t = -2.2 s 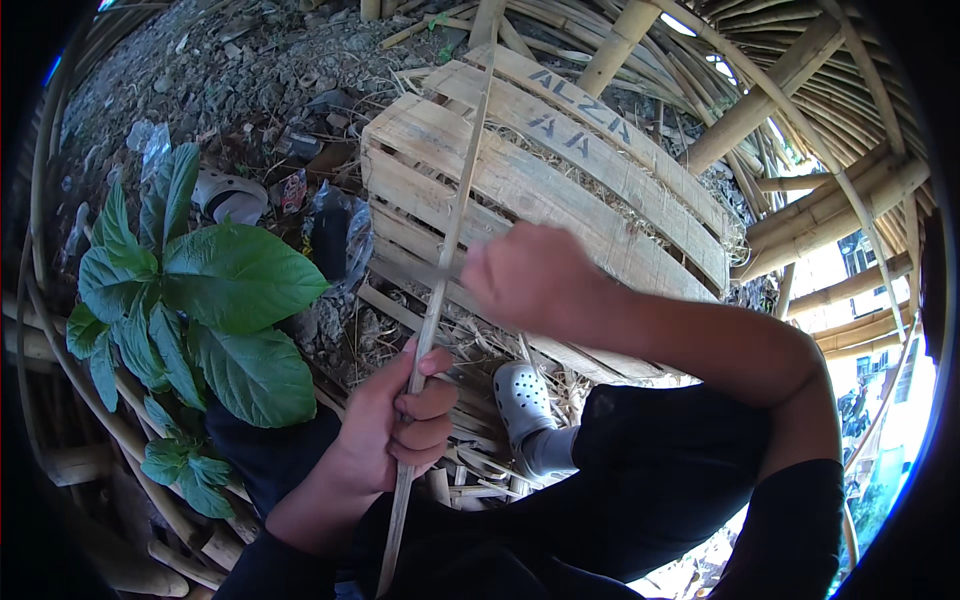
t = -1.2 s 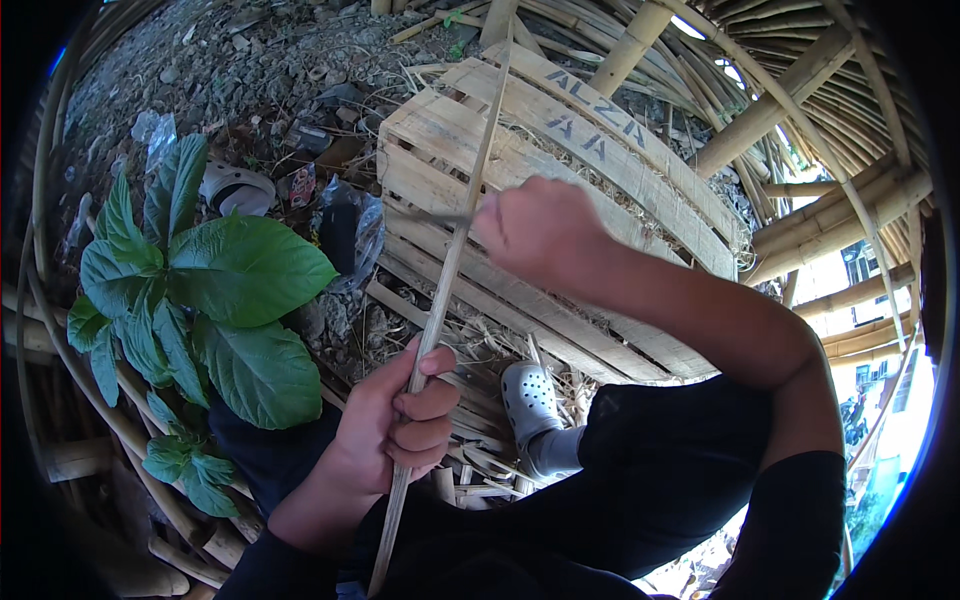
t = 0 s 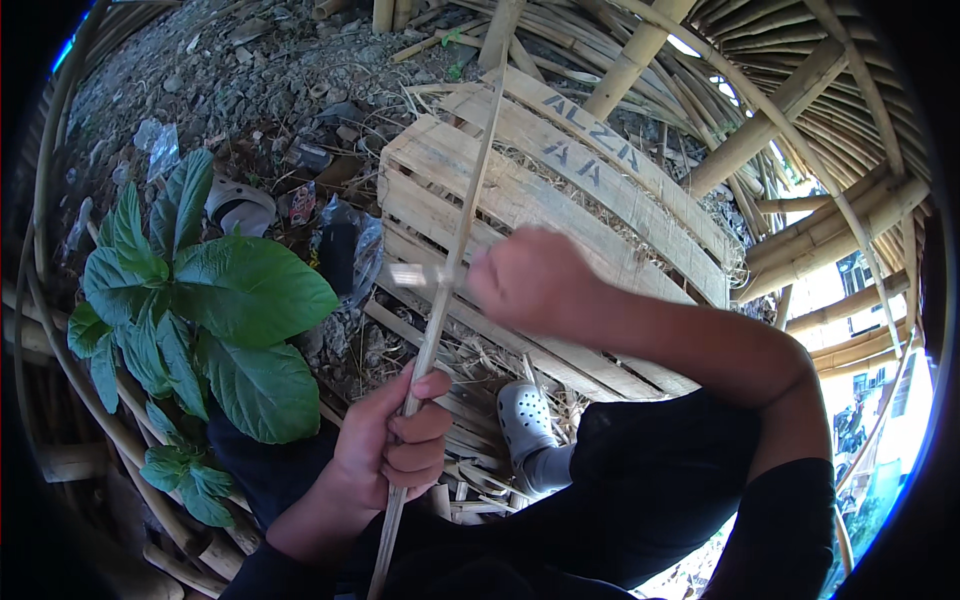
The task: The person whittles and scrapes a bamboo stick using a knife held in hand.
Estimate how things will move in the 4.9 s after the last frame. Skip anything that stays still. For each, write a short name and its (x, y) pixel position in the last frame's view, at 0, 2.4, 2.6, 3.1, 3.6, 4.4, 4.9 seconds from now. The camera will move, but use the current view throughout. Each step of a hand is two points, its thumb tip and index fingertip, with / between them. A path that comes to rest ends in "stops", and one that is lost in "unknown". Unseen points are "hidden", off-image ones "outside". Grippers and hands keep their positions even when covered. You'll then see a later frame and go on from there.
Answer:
long thin bamboo stick: (442, 297) (448, 287) (451, 284) (471, 280) (468, 276) (459, 281) (431, 289)
knife with pink handle: (454, 276) (518, 146) (528, 128) (553, 118) (551, 113) (475, 232) (462, 214)
left hand: (410, 361)/(410, 387) (407, 370)/(400, 401) (410, 371)/(403, 398) (420, 380)/(414, 404) (416, 357)/(421, 393) (408, 345)/(441, 404) (413, 366)/(430, 356)
right hand: (480, 246)/(514, 273) (529, 138)/(554, 158) (535, 128)/(557, 147) (559, 112)/(577, 129) (554, 116)/(578, 145) (466, 249)/(497, 273) (446, 222)/(473, 260)

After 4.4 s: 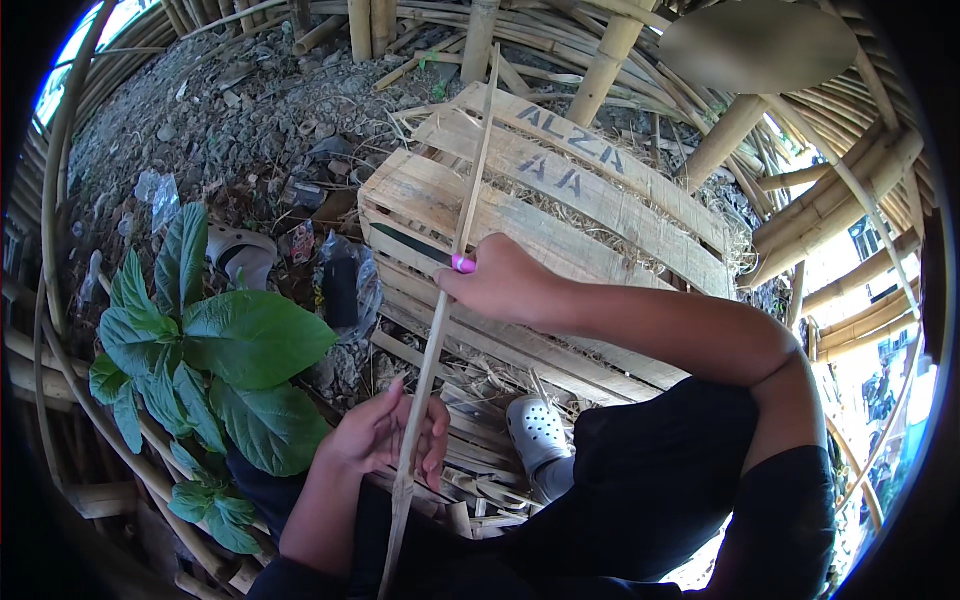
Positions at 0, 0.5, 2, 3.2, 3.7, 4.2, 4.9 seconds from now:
long thin bamboo stick: (442, 312) (416, 323) (489, 312) (486, 310) (418, 278) (430, 294) (407, 275)
knife with pink handle: (454, 261) (440, 245) (536, 256) (523, 224) (569, 140) (442, 251) (537, 121)
left hand: (399, 378)/(436, 431) (403, 399)/(422, 386) (438, 408)/(445, 442) (432, 413)/(441, 446) (370, 395)/(384, 432) (388, 389)/(407, 424) (372, 378)/(396, 418)
right hand: (446, 280)/(481, 298) (424, 255)/(457, 289) (547, 242)/(573, 252) (518, 214)/(539, 244) (573, 148)/(574, 134) (413, 274)/(455, 291) (545, 120)/(534, 151)

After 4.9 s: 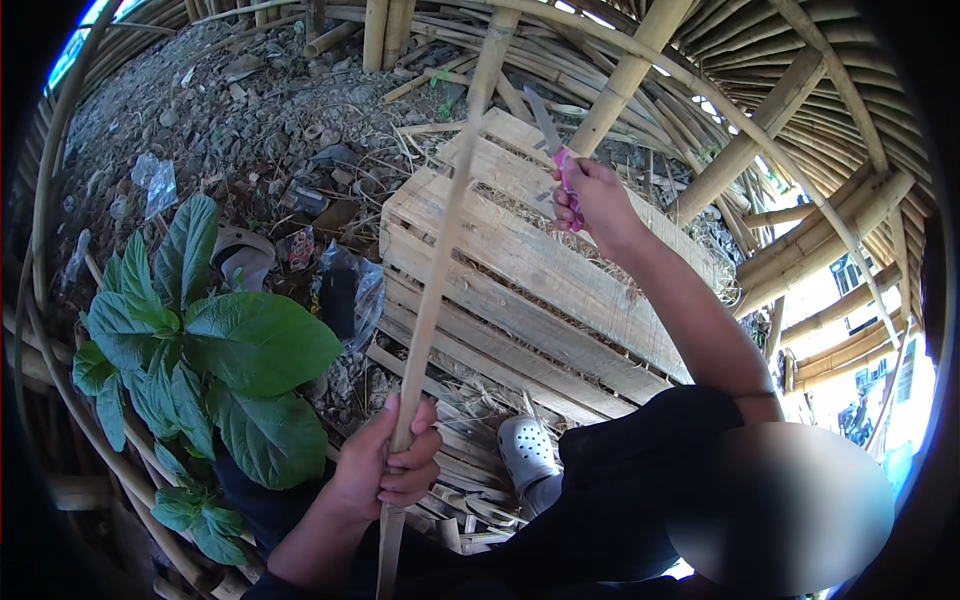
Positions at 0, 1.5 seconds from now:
long thin bamboo stick: (434, 292) (510, 339)
knife with pink handle: (559, 154) (514, 316)
left hand: (391, 392)/(416, 432) (460, 410)/(488, 445)
right hand: (567, 155)/(553, 183) (527, 333)/(511, 307)

